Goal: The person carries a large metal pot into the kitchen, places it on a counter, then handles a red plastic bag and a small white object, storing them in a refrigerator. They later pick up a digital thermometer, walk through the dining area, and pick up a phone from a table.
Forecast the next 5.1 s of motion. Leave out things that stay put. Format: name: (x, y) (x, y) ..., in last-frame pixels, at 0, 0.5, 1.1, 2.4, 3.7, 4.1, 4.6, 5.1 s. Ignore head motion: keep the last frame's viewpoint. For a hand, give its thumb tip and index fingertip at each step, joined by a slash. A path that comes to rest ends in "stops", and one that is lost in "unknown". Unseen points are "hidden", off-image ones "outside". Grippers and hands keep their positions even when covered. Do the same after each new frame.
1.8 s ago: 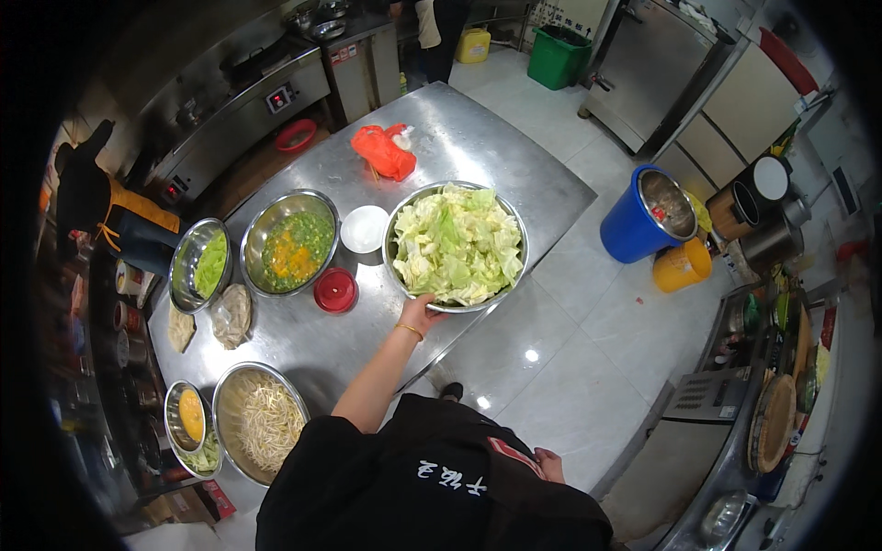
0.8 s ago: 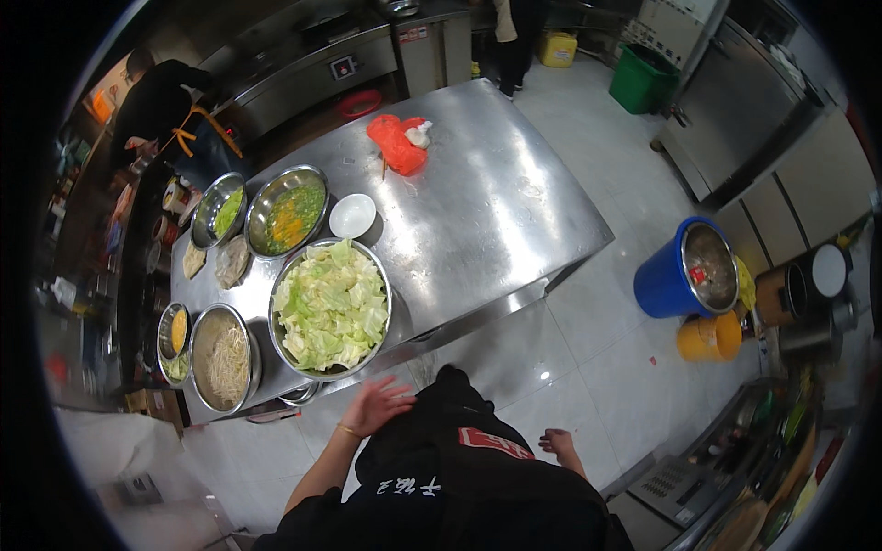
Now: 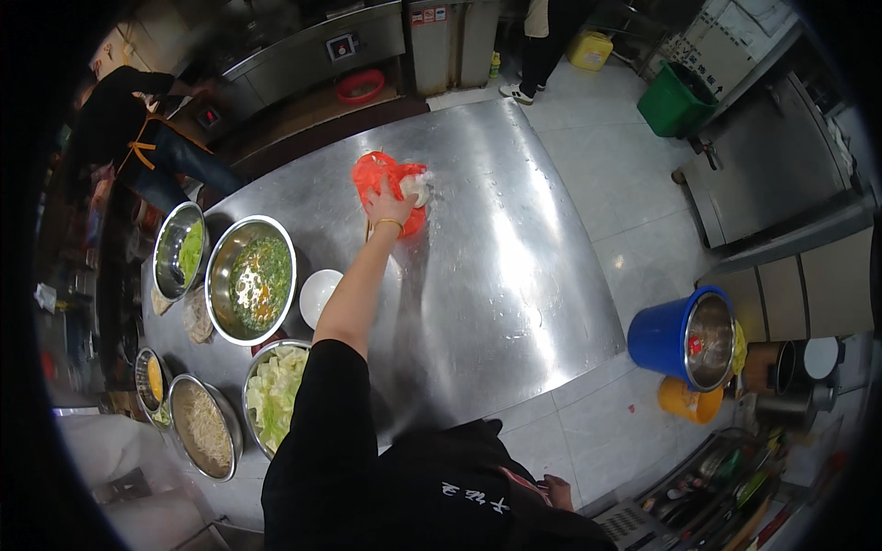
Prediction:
red plastic bag: (386, 186) (398, 213) (363, 226) (339, 199) (352, 232) (355, 237) (362, 235) (365, 238)
small white wrapped lump: (416, 187) (401, 191) (349, 201) (379, 218) (540, 354) (537, 355) stops
left hand: (413, 198)/(383, 176) (386, 195)/(381, 189) (335, 210)/(338, 205) (378, 229)/(377, 219) (376, 279)/(378, 267) (339, 249)/(336, 239) (349, 238)/(344, 240) (355, 227)/(342, 219)
right hand: (548, 477)/(545, 476) (558, 448)/(554, 447) (560, 435)/(557, 435) (557, 405)/(554, 401) (559, 366)/(554, 361) (555, 366)/(553, 359) (555, 367)/(548, 355) (550, 366)/(542, 353)

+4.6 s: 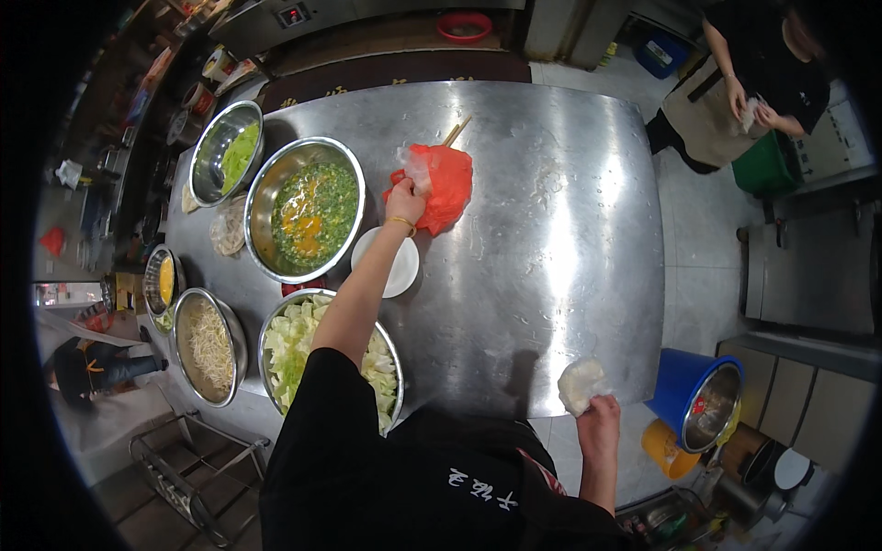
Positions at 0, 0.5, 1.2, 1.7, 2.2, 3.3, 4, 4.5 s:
red plastic bag: (440, 189) (441, 193) (444, 201) (491, 253) (598, 415) (589, 446) (588, 464) (588, 464)
small white wrapped lump: (582, 384) (576, 383) (573, 387) (576, 396) (580, 423) (579, 422) (598, 404) (590, 403)
clear plastic bag with pale food: (415, 168) (423, 165) (432, 171) (467, 240) (540, 392) (550, 396) (550, 382) (542, 382)
left hand: (424, 188)/(418, 187) (435, 179)/(422, 165) (440, 166)/(436, 166) (465, 227)/(474, 224) (536, 410)/(544, 405) (530, 399)/(536, 393) (526, 409)/(526, 406) (518, 406)/(513, 398)
right hand: (593, 399)/(590, 383) (589, 396)/(585, 380) (586, 400)/(582, 382) (587, 407)/(583, 389) (584, 430)/(583, 410) (584, 426)/(583, 405) (602, 410)/(600, 390) (595, 410)/(593, 394)

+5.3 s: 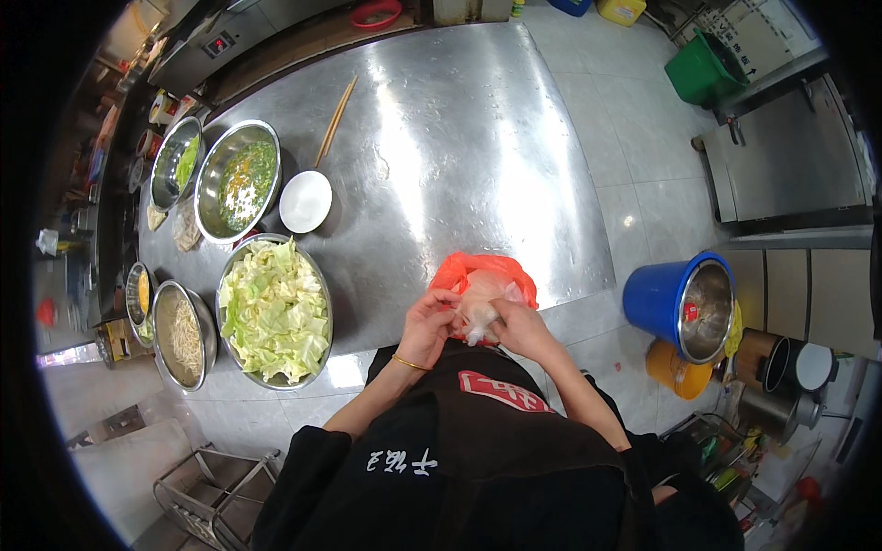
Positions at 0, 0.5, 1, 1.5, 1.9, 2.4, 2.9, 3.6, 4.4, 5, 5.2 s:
small white wrapped lump: (477, 317) (484, 289) (485, 289) hidden hidden hidden hidden hidden hidden hidden hidden
clear plastic bag with pale food: (485, 296) (485, 293) (483, 290) (465, 275) (482, 283) (478, 250) (459, 278) (476, 284) stops
left hand: (453, 313)/(455, 300) (443, 299)/(448, 288) (456, 303)/(462, 286) (499, 321)/(502, 271) (475, 276)/(485, 259) (463, 243)/(477, 240) (487, 304)/(494, 291) (481, 276)/(481, 292) (471, 285)/(482, 275) (458, 286)/(461, 281) (442, 295)/(438, 295)
right hand: (494, 324)/(493, 311) (523, 279)/(535, 266) (511, 293)/(509, 289) (481, 301)/(484, 281) (493, 262)/(492, 249) (498, 253)/(495, 240) (481, 286)/(478, 281) (494, 281)/(492, 275) (491, 269)/(482, 264) (500, 273)/(498, 271) (514, 279)/(515, 281)

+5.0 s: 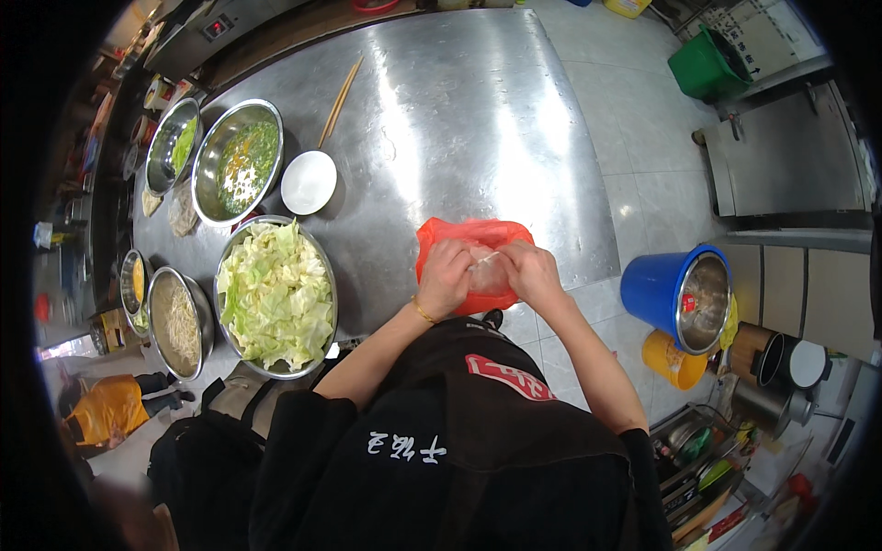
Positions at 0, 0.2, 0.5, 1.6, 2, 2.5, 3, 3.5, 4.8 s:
red plastic bag: (474, 263) (474, 263) (474, 263) (474, 263) (474, 263) (474, 263) (483, 271) (487, 281) (499, 294)
left hand: (466, 270)/(469, 265) (448, 279)/(444, 280) (464, 268)/(465, 267) (482, 273)/(488, 271) (480, 269)/(488, 261) (482, 263)/(481, 258) (457, 280)/(458, 268) (425, 267)/(413, 245) (471, 285)/(464, 235)
right hand: (508, 258)/(506, 256) (521, 264)/(522, 266) (515, 270)/(516, 267) (504, 284)/(500, 280) (497, 261)/(491, 255) (493, 263)/(487, 262) (508, 267)/(510, 256) (536, 272)/(547, 253) (532, 302)/(534, 300)

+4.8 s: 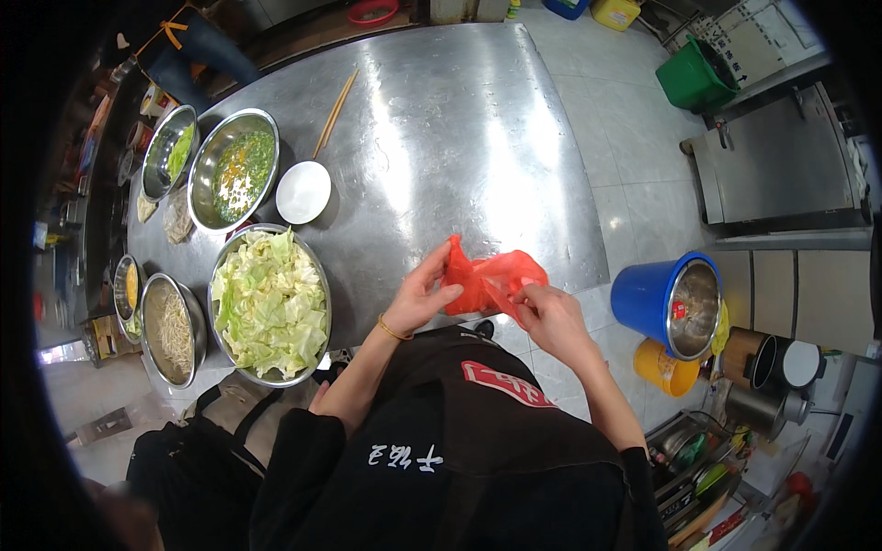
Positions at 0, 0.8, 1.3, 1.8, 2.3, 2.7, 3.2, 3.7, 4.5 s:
red plastic bag: (492, 282) (484, 294) (479, 301) (481, 296) (481, 294) (476, 299) (472, 297) (470, 297) (463, 285)
left hand: (463, 293)/(455, 244) (492, 308)/(495, 296) (491, 287)/(498, 293) (495, 267)/(486, 270) (500, 263)/(512, 267) (496, 264)/(509, 254) (468, 258)/(473, 243) (447, 249)/(457, 252) (449, 247)/(458, 234)
right hand: (523, 308)/(524, 307) (483, 297)/(477, 294) (500, 294)/(489, 273) (509, 279)/(506, 275) (499, 275)/(497, 273) (489, 282)/(488, 282) (475, 269)/(469, 262) (465, 268)/(469, 264) (455, 253)/(446, 237)

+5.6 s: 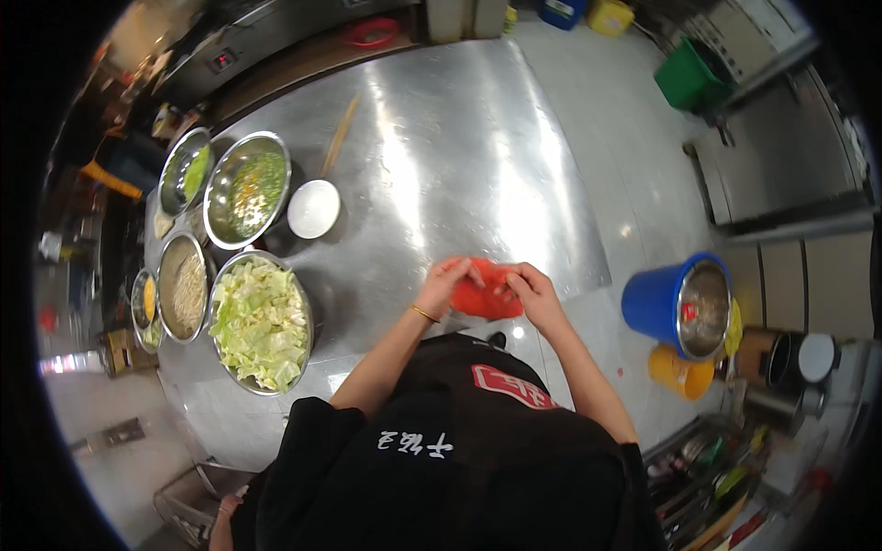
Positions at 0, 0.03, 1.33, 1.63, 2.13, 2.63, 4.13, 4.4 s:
red plastic bag: (485, 291) (485, 291) (494, 295) (496, 292) (494, 289) (489, 278) (338, 504) (311, 496)
left hand: (468, 261)/(473, 275) (469, 261)/(475, 274) (495, 270)/(503, 267) (500, 284)/(505, 277) (485, 269)/(485, 256) (494, 260)/(490, 255) (344, 501)/(330, 499) (318, 499)/(308, 497)
right hand: (514, 275)/(509, 275) (514, 274)/(508, 276) (525, 271)/(521, 269) (516, 297)/(514, 291) (487, 257)/(479, 257) (505, 243)/(501, 245) (333, 505)/(327, 504) (301, 503)/(294, 505)

